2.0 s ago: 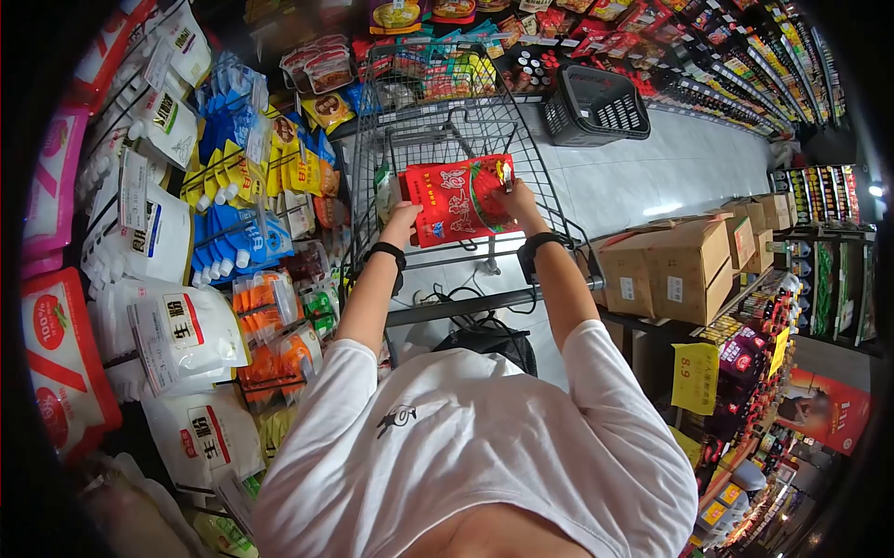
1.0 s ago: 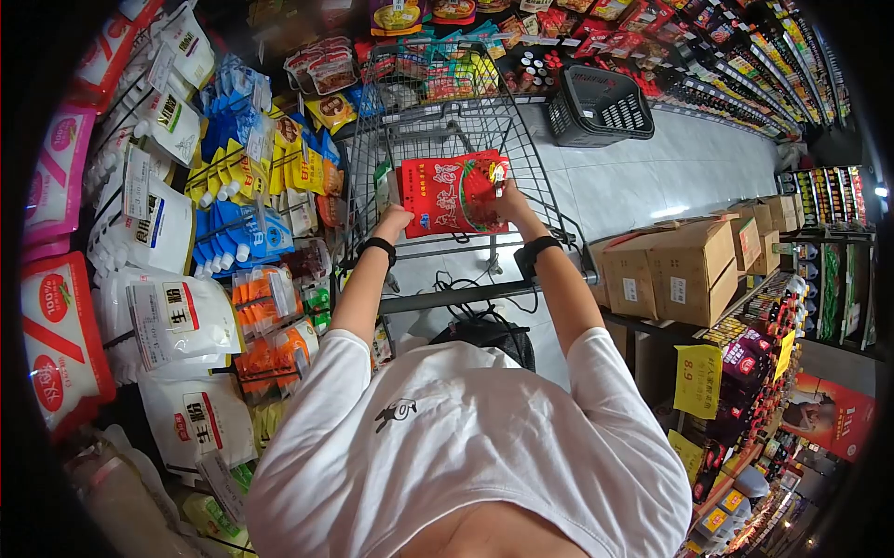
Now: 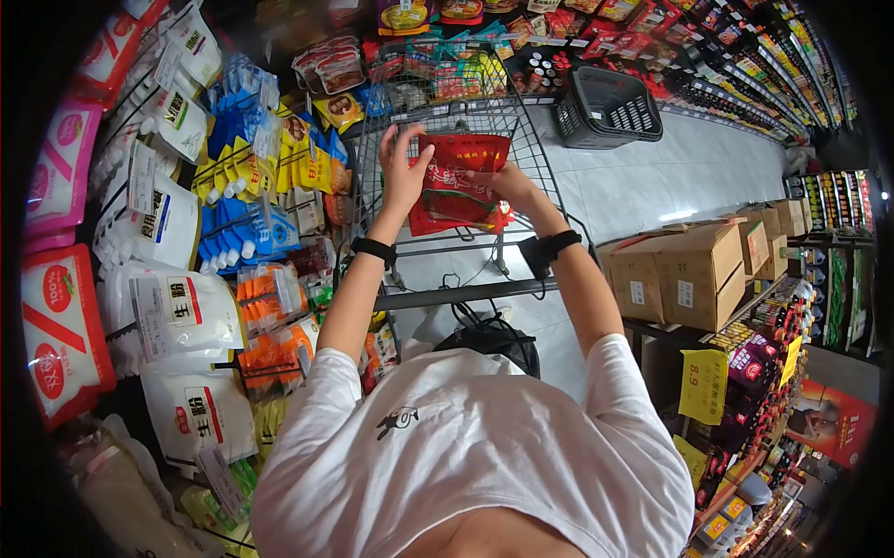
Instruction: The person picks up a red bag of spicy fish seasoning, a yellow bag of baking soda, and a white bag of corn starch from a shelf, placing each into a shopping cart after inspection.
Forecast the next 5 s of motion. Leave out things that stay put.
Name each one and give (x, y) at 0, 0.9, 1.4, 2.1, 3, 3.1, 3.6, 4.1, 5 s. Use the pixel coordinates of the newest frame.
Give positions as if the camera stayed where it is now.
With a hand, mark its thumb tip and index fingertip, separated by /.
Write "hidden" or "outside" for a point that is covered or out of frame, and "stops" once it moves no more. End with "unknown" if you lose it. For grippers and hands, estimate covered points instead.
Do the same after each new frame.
red seasoning bag: (462, 179) (452, 186) (455, 192) (443, 187) (471, 185) (467, 184) (484, 185) (460, 191) (441, 191)
left hand: (432, 149)/(413, 134) (427, 204)/(407, 184) (431, 208)/(405, 187) (441, 205)/(414, 191) (434, 203)/(419, 186) (442, 207)/(426, 193) (454, 204)/(440, 185) (436, 209)/(427, 192) (428, 207)/(401, 191)
right hand: (467, 175)/(468, 173) (491, 192)/(496, 193) (497, 205)/(504, 200) (488, 211)/(502, 204) (518, 194)/(521, 193) (522, 188)/(523, 188) (529, 188)/(543, 178) (491, 183)/(499, 184) (480, 195)/(490, 194)

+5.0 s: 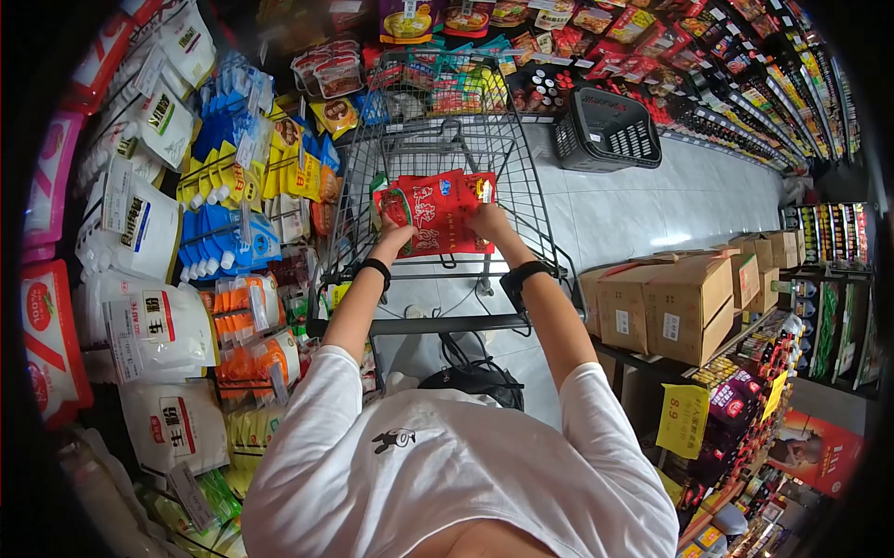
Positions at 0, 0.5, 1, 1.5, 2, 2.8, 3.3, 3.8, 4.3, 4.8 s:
red seasoning bag: (426, 213) (447, 207) (444, 211) (420, 157) (470, 211) (456, 213) (442, 212) (454, 215) stops
left hand: (412, 229)/(386, 209) (425, 220)/(394, 186) (443, 214)/(433, 179) (396, 146)/(405, 145) (435, 212)/(431, 210) (420, 213)/(422, 210) (416, 214)/(412, 216) (418, 215)/(414, 212) (425, 212)/(427, 212) (414, 225)/(408, 227)
right hand: (465, 221)/(476, 220) (480, 207)/(478, 197) (472, 202)/(464, 198) (476, 210)/(456, 201) (497, 213)/(501, 223) (484, 218)/(493, 212) (464, 222)/(474, 223) (487, 225)/(495, 222) (493, 222)/(505, 222) (486, 226)/(499, 230)

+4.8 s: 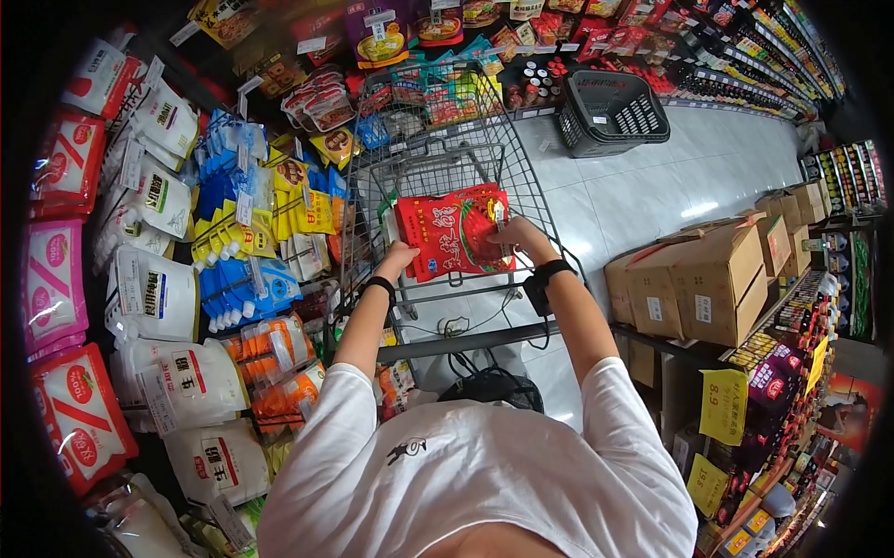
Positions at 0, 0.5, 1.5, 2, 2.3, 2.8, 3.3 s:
wire shopping cart: (447, 199) (447, 199) (465, 239) (490, 309) (506, 359) (503, 409) (529, 452)
left hand: (420, 248)/(417, 250) (433, 271)/(426, 269) (466, 404)/(460, 394) (504, 470)/(497, 461) (514, 504)/(507, 497) (519, 534)/(513, 531) (550, 557)/(546, 554)
right hand: (489, 239)/(504, 241) (500, 250)/(511, 245) (557, 372)/(560, 366) (581, 438)/(583, 430) (582, 477)/(586, 472) (583, 509)/(585, 508) (602, 527)/(604, 525)

